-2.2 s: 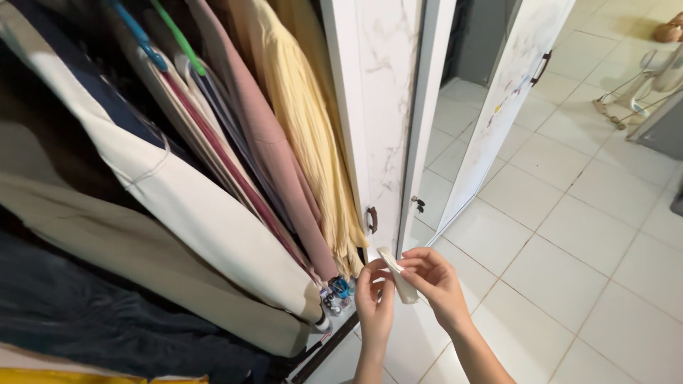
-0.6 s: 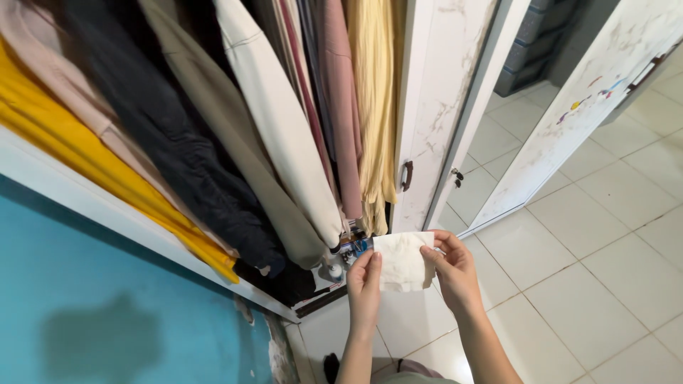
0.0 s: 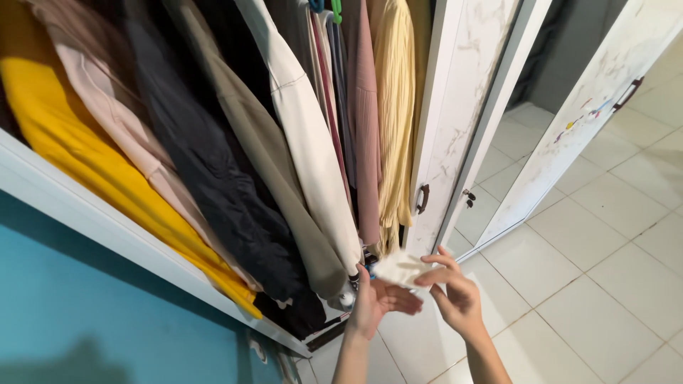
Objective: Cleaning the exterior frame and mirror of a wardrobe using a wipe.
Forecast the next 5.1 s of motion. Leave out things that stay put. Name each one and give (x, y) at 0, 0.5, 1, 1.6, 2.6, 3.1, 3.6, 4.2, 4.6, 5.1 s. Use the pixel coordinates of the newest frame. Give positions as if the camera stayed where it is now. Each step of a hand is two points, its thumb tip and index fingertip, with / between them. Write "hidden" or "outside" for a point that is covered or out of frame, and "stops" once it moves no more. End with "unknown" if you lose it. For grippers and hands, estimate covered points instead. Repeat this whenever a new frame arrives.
white wipe: (401, 269) (394, 262) (401, 278) (401, 286) (364, 269) (342, 266) (372, 235) (420, 80) (430, 57) (431, 68)
left hand: (359, 267)/(414, 282) (382, 265)/(392, 253) (380, 268)/(391, 264) (368, 280)/(383, 283) (360, 268)/(363, 249) (344, 266)/(351, 246) (363, 240)/(360, 220) (409, 99)/(404, 70) (417, 105)/(415, 75) (423, 97)/(420, 69)
right hand: (432, 283)/(424, 278) (444, 261)/(434, 242) (419, 270)/(412, 267) (429, 269)/(422, 269) (366, 291)/(374, 275) (345, 280)/(340, 262) (381, 251)/(371, 236) (434, 96)/(429, 74) (446, 72)/(439, 49) (445, 83)/(439, 57)

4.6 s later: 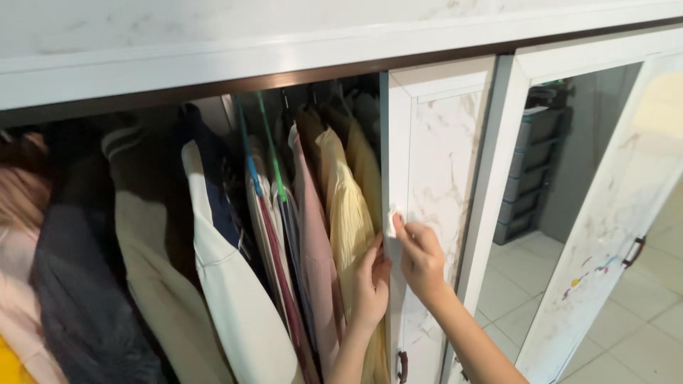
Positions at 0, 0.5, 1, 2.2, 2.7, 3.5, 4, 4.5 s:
white wipe: (393, 223) (394, 232) (399, 180) (399, 272) (480, 213) (502, 238) (537, 230) (573, 228)
left hand: (386, 261)/(383, 234) (392, 254)/(387, 229) (390, 258)/(384, 230) (387, 264)/(380, 242) (460, 274)/(456, 247) (469, 271)/(463, 247) (477, 273)/(465, 245) (479, 277)/(467, 249)
right hand: (410, 236)/(398, 219) (411, 245)/(399, 226) (418, 193)/(403, 173) (420, 285)/(405, 267) (489, 227)/(482, 207) (506, 257)/(505, 239) (534, 243)/(535, 235) (566, 242)/(569, 232)

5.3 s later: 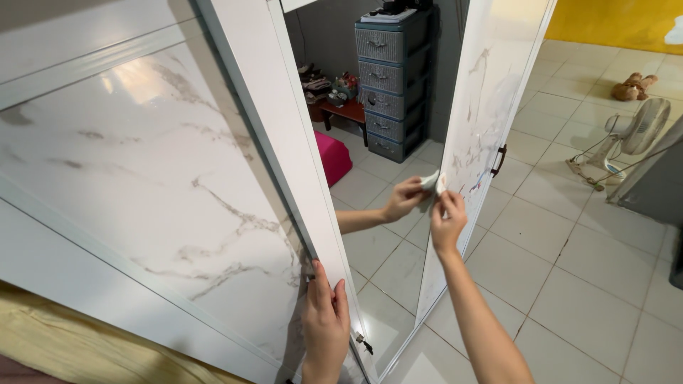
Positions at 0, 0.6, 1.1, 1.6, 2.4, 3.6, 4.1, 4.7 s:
white wipe: (441, 185) (358, 283) (436, 202) (387, 242) (379, 183) (377, 174) (334, 192) (290, 57)
left hand: (343, 285)/(317, 260) (346, 293)/(323, 272) (346, 300)/(324, 279) (349, 299)/(329, 277) (347, 280)/(317, 259) (331, 259)/(301, 237) (331, 257)/(308, 231) (312, 225)/(279, 195)
right hand: (439, 198)/(440, 190) (365, 292)/(361, 279) (433, 214)/(436, 205) (387, 256)/(386, 245) (382, 203)/(379, 194) (385, 184)/(381, 177) (350, 206)/(338, 186) (312, 96)/(298, 63)

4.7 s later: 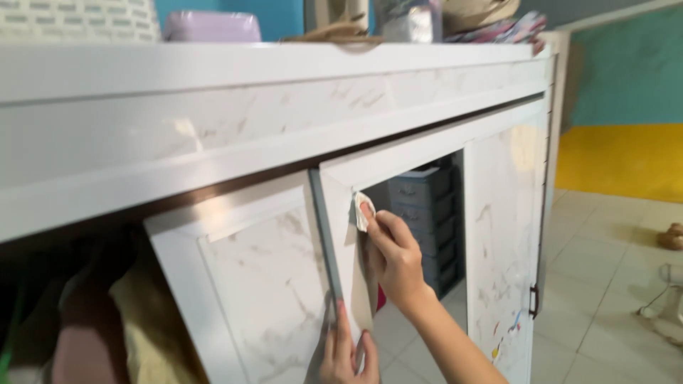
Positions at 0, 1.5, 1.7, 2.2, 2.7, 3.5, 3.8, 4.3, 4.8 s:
white wipe: (363, 211) (442, 184) (384, 231) (460, 209) (412, 266) (485, 263) (443, 207) (370, 212) (367, 269)
left hand: (362, 337)/(339, 305) (414, 223)/(420, 212) (364, 268)/(356, 234) (356, 290)/(349, 255) (354, 356)/(345, 330) outside/(359, 365) outside/(356, 362) (362, 378)/(352, 345) (361, 380)/(354, 345)
right hand: (374, 234)/(368, 216) (442, 208)/(440, 193) (395, 255)/(392, 233) (459, 231)/(459, 220) (413, 291)/(411, 275) (481, 278)/(482, 271) (441, 226)/(442, 217) (386, 236)/(374, 221) (384, 286)/(368, 268)

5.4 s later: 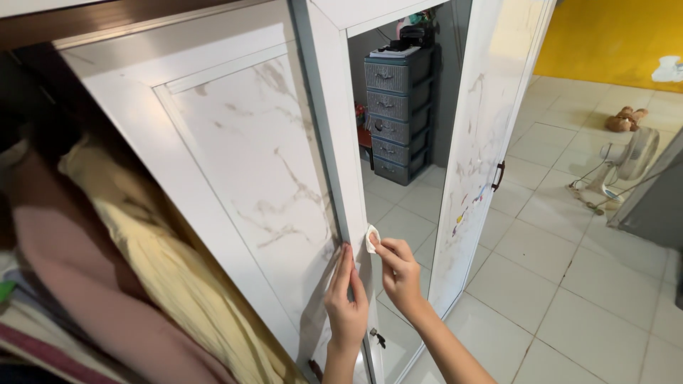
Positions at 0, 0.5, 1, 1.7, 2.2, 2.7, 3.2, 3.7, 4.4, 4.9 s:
white wipe: (371, 238) (398, 317) outside outside outside outside outside outside outside outside
left hand: (351, 272)/(347, 246) (344, 335)/(337, 313) outside outside outside outside outside outside outside outside
right hand: (385, 256)/(374, 241) (403, 318)/(388, 307) outside outside outside outside outside outside outside outside

